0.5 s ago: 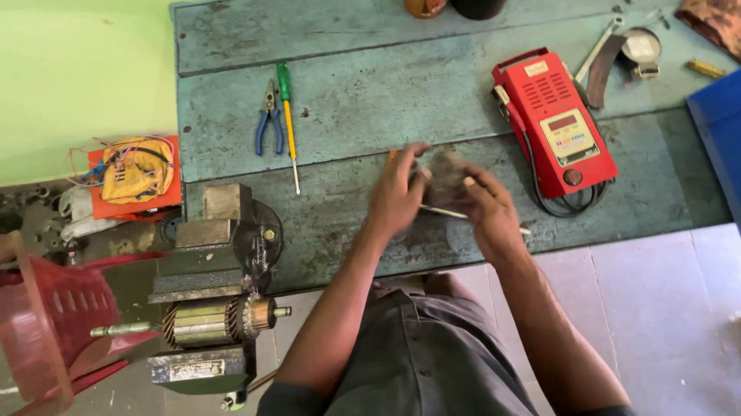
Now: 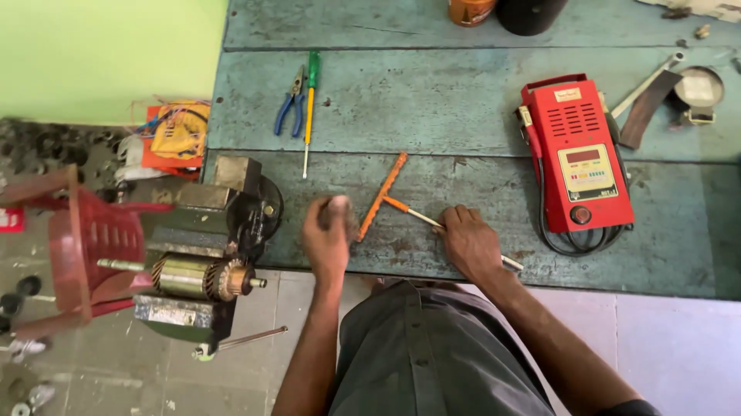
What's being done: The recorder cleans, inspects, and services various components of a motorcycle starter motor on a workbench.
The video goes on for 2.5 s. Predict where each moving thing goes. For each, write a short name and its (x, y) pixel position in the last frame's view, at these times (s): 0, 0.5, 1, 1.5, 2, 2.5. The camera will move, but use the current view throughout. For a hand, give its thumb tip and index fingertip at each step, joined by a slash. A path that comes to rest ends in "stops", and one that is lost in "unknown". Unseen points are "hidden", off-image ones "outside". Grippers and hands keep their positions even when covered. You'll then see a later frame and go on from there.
orange T-handle socket wrench: (417, 215) (417, 215) (433, 215) (397, 229) (445, 118) (376, 121)
small dark grimy motor part: (337, 215) (396, 178) (367, 161) (399, 213) (427, 259) (324, 219)
left hand: (340, 200)/(337, 207) (397, 182)/(400, 163) (380, 152)/(372, 151) (401, 200)/(402, 207) (439, 267)/(429, 254) (335, 214)/(321, 203)
right hand: (436, 230)/(448, 224) (440, 229)/(448, 226) (443, 227)/(448, 222) (423, 210)/(424, 216) (448, 58)/(437, 76) (360, 81)/(367, 73)

